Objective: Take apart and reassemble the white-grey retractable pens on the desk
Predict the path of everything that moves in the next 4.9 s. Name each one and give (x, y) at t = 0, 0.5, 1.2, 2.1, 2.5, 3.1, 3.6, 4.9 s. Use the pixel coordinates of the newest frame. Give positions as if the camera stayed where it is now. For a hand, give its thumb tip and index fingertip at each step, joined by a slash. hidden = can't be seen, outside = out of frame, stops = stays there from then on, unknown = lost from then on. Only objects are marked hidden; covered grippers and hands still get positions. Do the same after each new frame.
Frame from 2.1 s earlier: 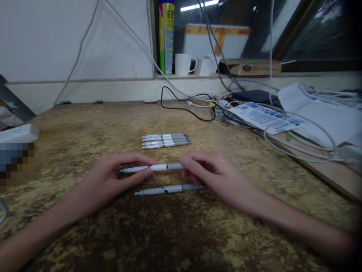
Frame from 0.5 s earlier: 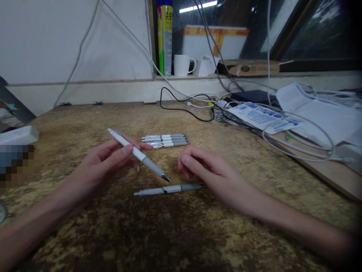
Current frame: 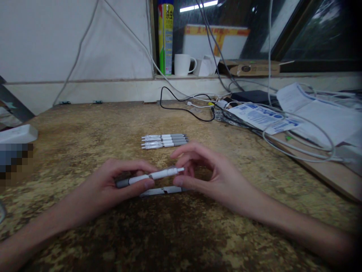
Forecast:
white-grey retractable pen: (148, 178) (171, 151) (227, 137) (229, 134) (228, 135) (229, 133) (229, 134) (227, 136)
left hand: (155, 182)/(162, 180) (148, 167)/(155, 167) (146, 163)/(151, 167) (146, 165)/(152, 170) stops
right hand: (172, 182)/(171, 165) (198, 133)/(195, 140) (246, 99)/(236, 122) (254, 96)/(247, 107) (255, 97)/(252, 103) (257, 95)/(250, 103) (255, 97)/(250, 103) (253, 98)/(245, 104)

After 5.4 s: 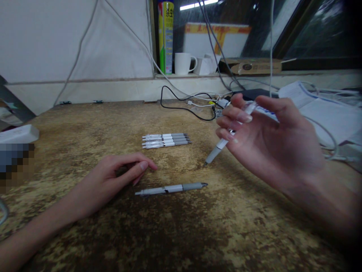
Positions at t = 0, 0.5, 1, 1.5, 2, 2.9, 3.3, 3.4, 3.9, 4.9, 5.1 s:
white-grey retractable pen: (231, 134) (203, 138) (178, 176) (172, 174) (169, 182) (166, 185) stops
left hand: (148, 167)/(154, 171) (148, 164)/(155, 156) (158, 181)/(163, 176) (143, 182)/(147, 177) (139, 188)/(147, 182) (161, 147)/(165, 144) (164, 151)/(161, 151) (163, 150)/(161, 149) (155, 143)/(156, 147) (155, 142)/(156, 146) (155, 145)/(156, 147)
right hand: (254, 95)/(247, 100) (204, 142)/(202, 136) (179, 184)/(169, 179) (187, 176)/(186, 176) (186, 182)/(184, 181) (191, 152)/(193, 155) (187, 147)/(189, 150) (183, 145)/(184, 144) (171, 143)/(175, 151) (169, 144)/(172, 145) (169, 146)/(171, 150)

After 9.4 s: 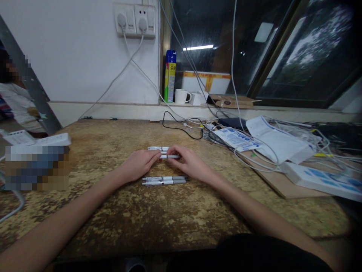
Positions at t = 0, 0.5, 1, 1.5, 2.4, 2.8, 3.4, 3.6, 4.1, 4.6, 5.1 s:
white-grey retractable pen: (163, 157) (163, 158) (164, 155) (163, 155) (164, 147) (154, 150) (146, 147) stops
left hand: (160, 156)/(159, 163) (161, 156)/(160, 162) (161, 155)/(160, 162) (160, 155)/(159, 163) (156, 151)/(165, 148) (158, 152)/(165, 150) (152, 147)/(156, 144) stops
right hand: (169, 161)/(167, 158) (169, 157)/(169, 162) (169, 155)/(169, 160) (168, 157)/(167, 156) (178, 147)/(176, 145) (177, 146)/(174, 153) (186, 139)/(186, 148) (184, 140)/(183, 146) (182, 142)/(181, 145) (181, 147)/(180, 146) (183, 142)/(183, 151)

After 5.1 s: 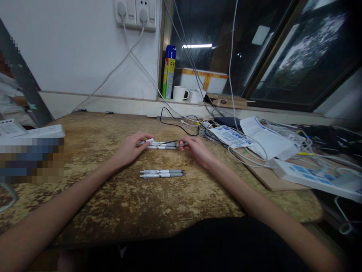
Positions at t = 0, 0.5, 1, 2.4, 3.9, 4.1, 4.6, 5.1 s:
white-grey retractable pen: (147, 141) (147, 141) (147, 141) (159, 146) (160, 148) stops
left hand: (151, 142)/(154, 140) (152, 142)/(155, 141) (151, 142)/(155, 140) (156, 149)/(160, 146) (161, 151)/(163, 149) stops
right hand: (180, 137)/(180, 145) (182, 136)/(183, 145) (180, 138)/(178, 142) (171, 148)/(170, 148) (167, 150)/(167, 147) (167, 148)/(167, 148) (171, 146)/(168, 146) (172, 146)/(169, 145)

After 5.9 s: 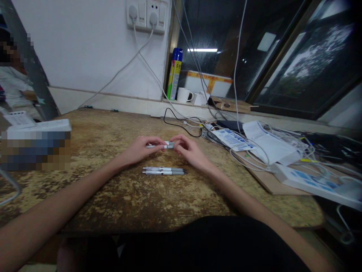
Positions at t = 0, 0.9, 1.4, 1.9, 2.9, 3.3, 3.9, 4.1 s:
white-grey retractable pen: (164, 147) (159, 140) (164, 144) (178, 134) (192, 141) stops
left hand: (164, 148)/(168, 147) (160, 137)/(160, 139) (167, 147)/(167, 153) (165, 143)/(169, 150) (158, 142)/(160, 149) stops
right hand: (174, 146)/(171, 143) (170, 147)/(167, 147) (169, 147)/(171, 148) (191, 127)/(189, 129) (206, 122)/(202, 126) stops

